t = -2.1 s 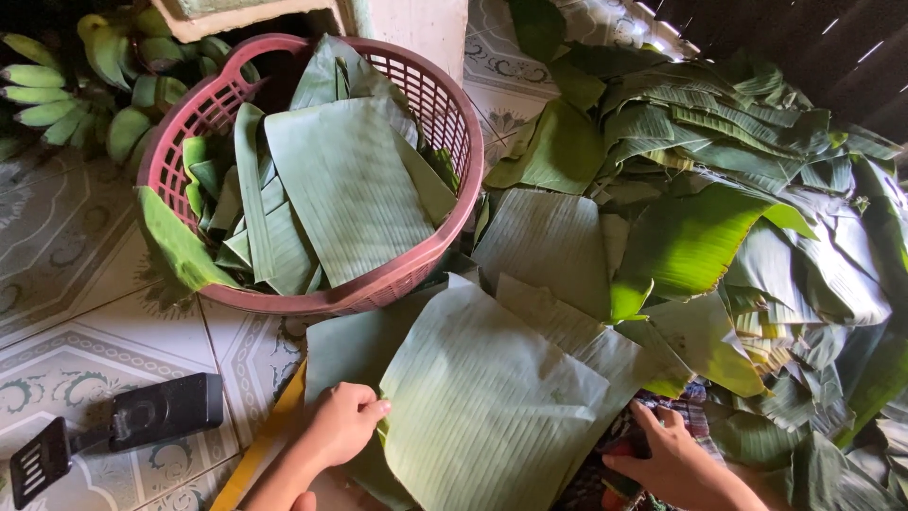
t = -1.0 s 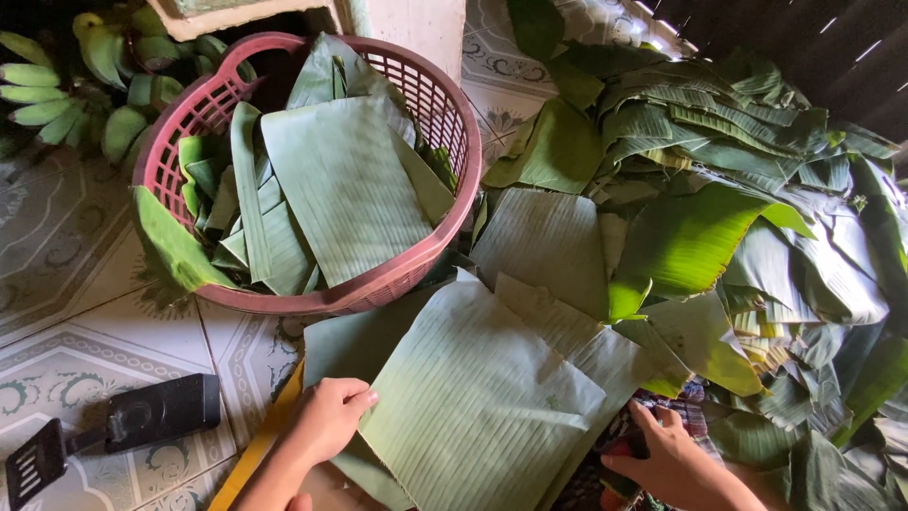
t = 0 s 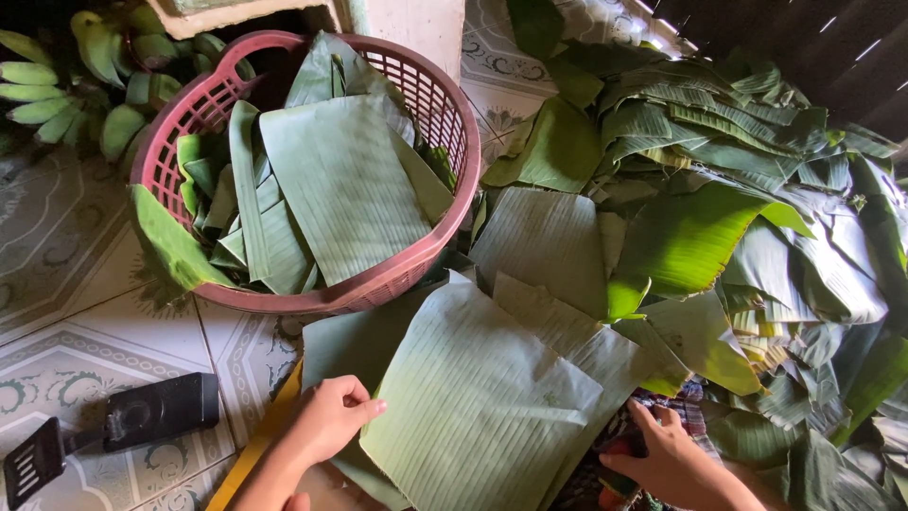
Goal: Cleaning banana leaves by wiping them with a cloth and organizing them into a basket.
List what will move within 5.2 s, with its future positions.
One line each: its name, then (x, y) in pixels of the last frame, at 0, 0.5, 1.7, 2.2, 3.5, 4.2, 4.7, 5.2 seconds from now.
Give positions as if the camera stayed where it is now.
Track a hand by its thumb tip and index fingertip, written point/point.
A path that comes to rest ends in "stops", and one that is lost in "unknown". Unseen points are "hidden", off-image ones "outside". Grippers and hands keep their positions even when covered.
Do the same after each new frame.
left hand: (379, 408)/(363, 417) (378, 398)/(357, 417) (373, 408)/(368, 414) (372, 409)/(367, 414) (360, 400)/(355, 425) (375, 421)/(365, 431) stops

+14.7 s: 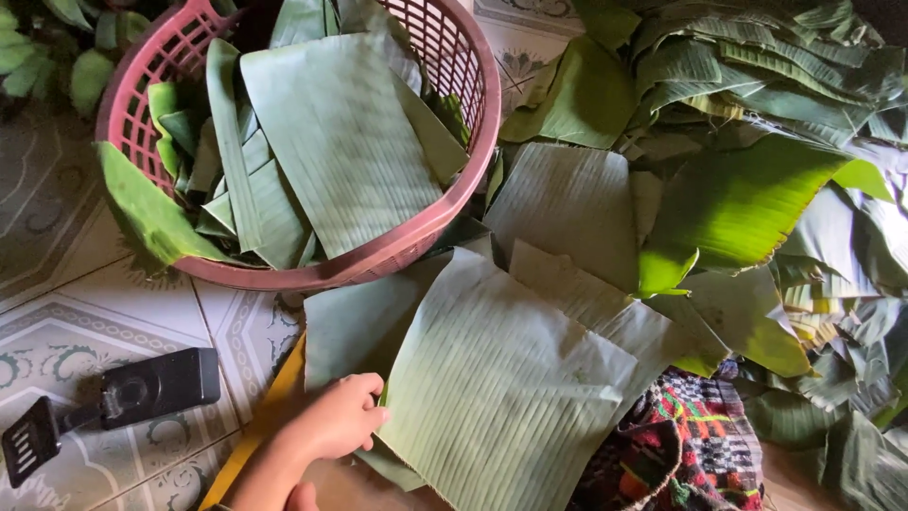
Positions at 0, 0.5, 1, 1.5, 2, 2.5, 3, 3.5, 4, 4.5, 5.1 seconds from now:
pale banana leaf piece with a small tear: (499, 386) (499, 385) (504, 382) (511, 386) (519, 339) (507, 349) (539, 358) (487, 386) (559, 362) (316, 83) (316, 123)
grey-green squarish banana leaf piece: (360, 335) (360, 335) (360, 335) (360, 335) (360, 335) (360, 335) (360, 335) (360, 335) (360, 335) (360, 335) (430, 348)
multicoloured checked cloth: (678, 443) (678, 443) (678, 443) (670, 432) (473, 367) (492, 381) (751, 355) (527, 287) (661, 422) (710, 420) (705, 405)
left hand: (381, 415)/(382, 409) (380, 419)/(379, 416) (384, 411)/(382, 419) (395, 413)/(381, 421) (417, 395)/(407, 400) (419, 405)/(409, 415) (444, 407)/(455, 398) (429, 445)/(425, 443) (458, 381)/(467, 383) (260, 201)/(224, 141) (550, 394)/(543, 399)

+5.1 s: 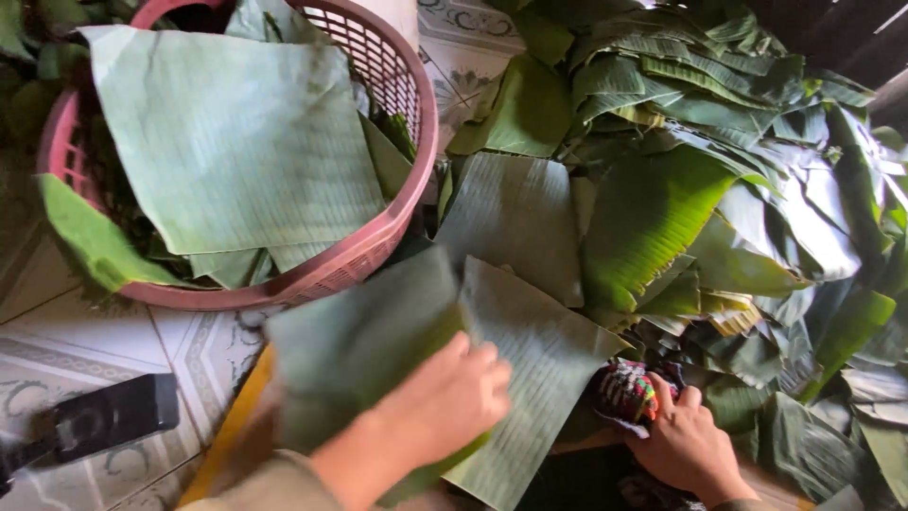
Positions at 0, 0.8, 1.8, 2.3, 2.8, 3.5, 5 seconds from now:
grey-green squarish banana leaf piece: (372, 362) (474, 377) (484, 362) (489, 366) (488, 360) (490, 359) (482, 353)
left hand: (485, 399)/(479, 404) (345, 425)/(342, 439) (366, 388)/(363, 397) (373, 396)/(358, 398) (371, 381)/(343, 406) (378, 389)/(360, 406) (356, 358)/(354, 390)

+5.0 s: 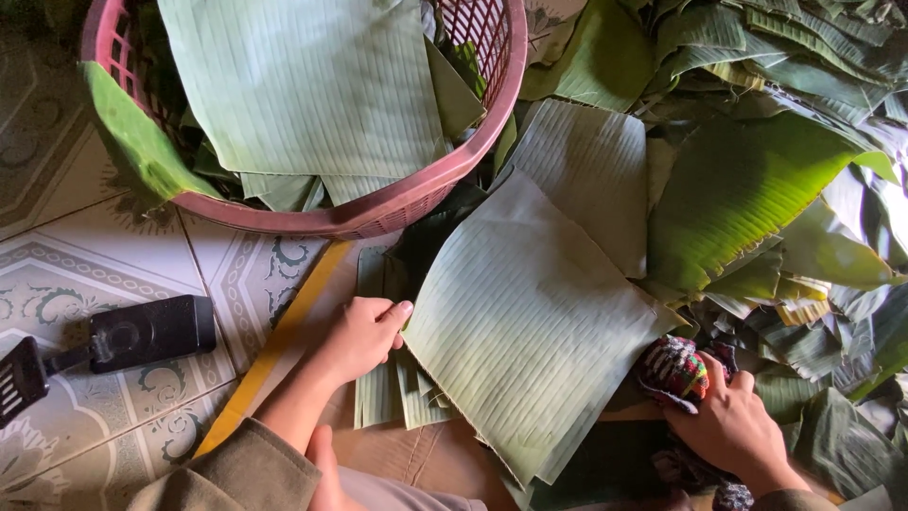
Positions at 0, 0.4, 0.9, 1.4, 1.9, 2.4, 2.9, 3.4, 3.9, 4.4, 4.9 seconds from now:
left hand: (403, 307)/(398, 340) (409, 319)/(407, 339) (413, 331)/(401, 340) (409, 326)/(401, 337) (407, 326)/(402, 338) (409, 331)/(406, 342) (409, 326)/(403, 339) (409, 322)/(405, 333) (403, 332)/(408, 336) (399, 315)/(396, 322) (397, 311)/(400, 327)

